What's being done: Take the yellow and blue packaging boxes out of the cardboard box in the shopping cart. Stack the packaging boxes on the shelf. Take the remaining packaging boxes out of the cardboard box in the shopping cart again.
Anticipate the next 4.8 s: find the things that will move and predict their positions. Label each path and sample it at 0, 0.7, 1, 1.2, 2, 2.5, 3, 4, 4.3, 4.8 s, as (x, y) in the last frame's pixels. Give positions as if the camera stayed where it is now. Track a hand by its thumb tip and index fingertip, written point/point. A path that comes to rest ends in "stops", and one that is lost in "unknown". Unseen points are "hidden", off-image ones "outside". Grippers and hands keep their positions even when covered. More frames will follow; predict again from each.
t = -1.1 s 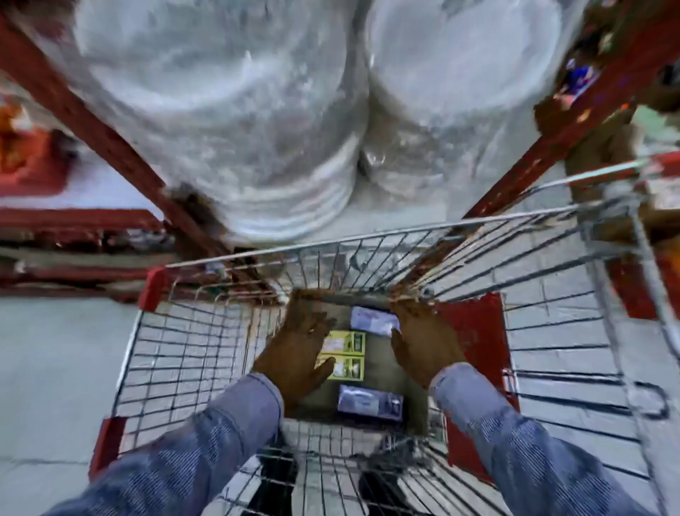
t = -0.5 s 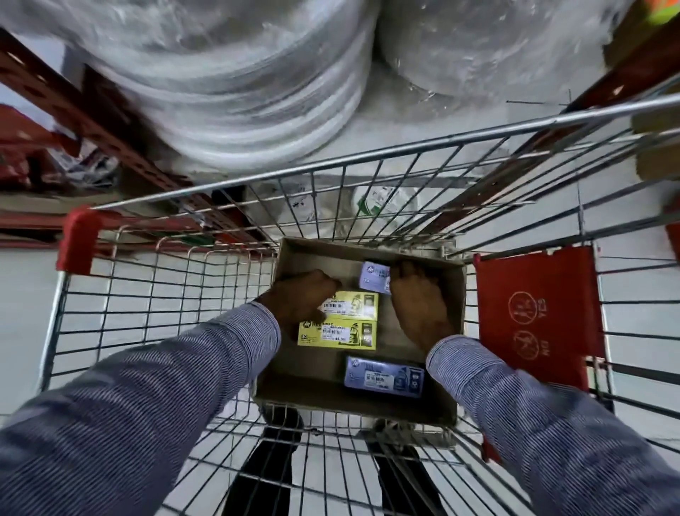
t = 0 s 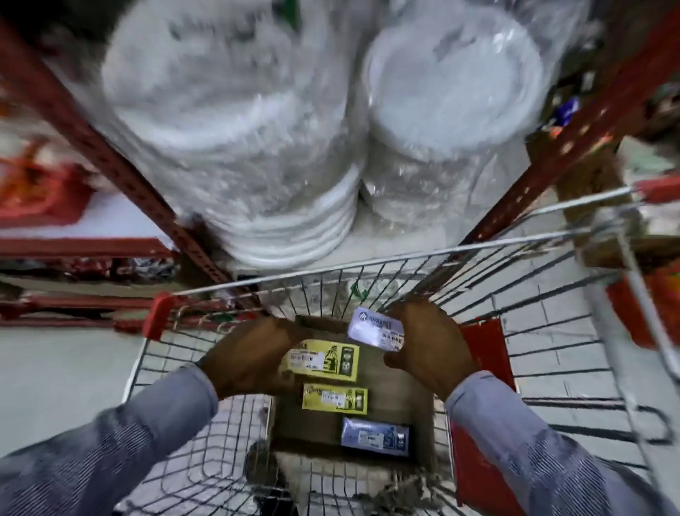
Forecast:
yellow packaging box: (335, 399) (335, 399) (335, 399) (335, 399) (335, 399) (335, 399) (335, 399) (334, 375) (297, 324) hidden
blue packaging box: (376, 437) (376, 437) (376, 437) (376, 437) (376, 437) (376, 437) (376, 437) (374, 417) (390, 359) hidden

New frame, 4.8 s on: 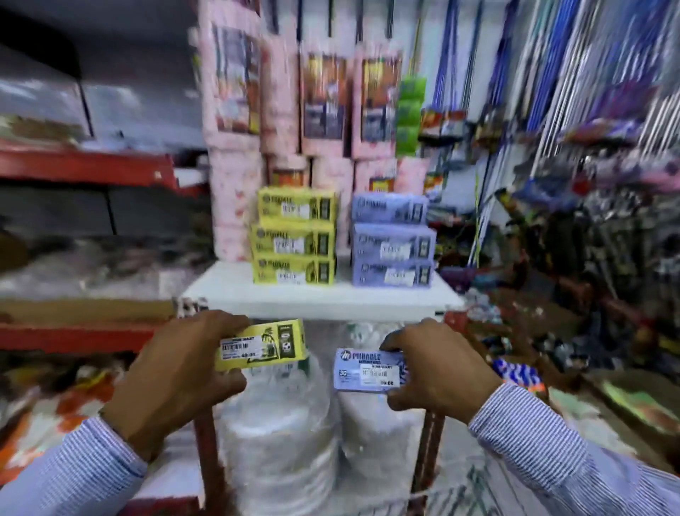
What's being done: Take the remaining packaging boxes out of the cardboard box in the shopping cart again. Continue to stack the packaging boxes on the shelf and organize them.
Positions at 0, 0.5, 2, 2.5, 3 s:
yellow packaging box: (259, 346) (286, 205) (276, 201) (299, 197) (299, 197)
blue packaging box: (377, 371) (392, 212) stops
left hand: (244, 386)/(248, 328) (271, 240)/(277, 196) (273, 226)/(267, 188) (299, 225)/(296, 180) (383, 228)/(383, 189)
right hand: (386, 399)/(384, 359) (394, 239)/(402, 213) (295, 230)/(294, 185) (330, 225)/(332, 181) (413, 224)/(427, 183)

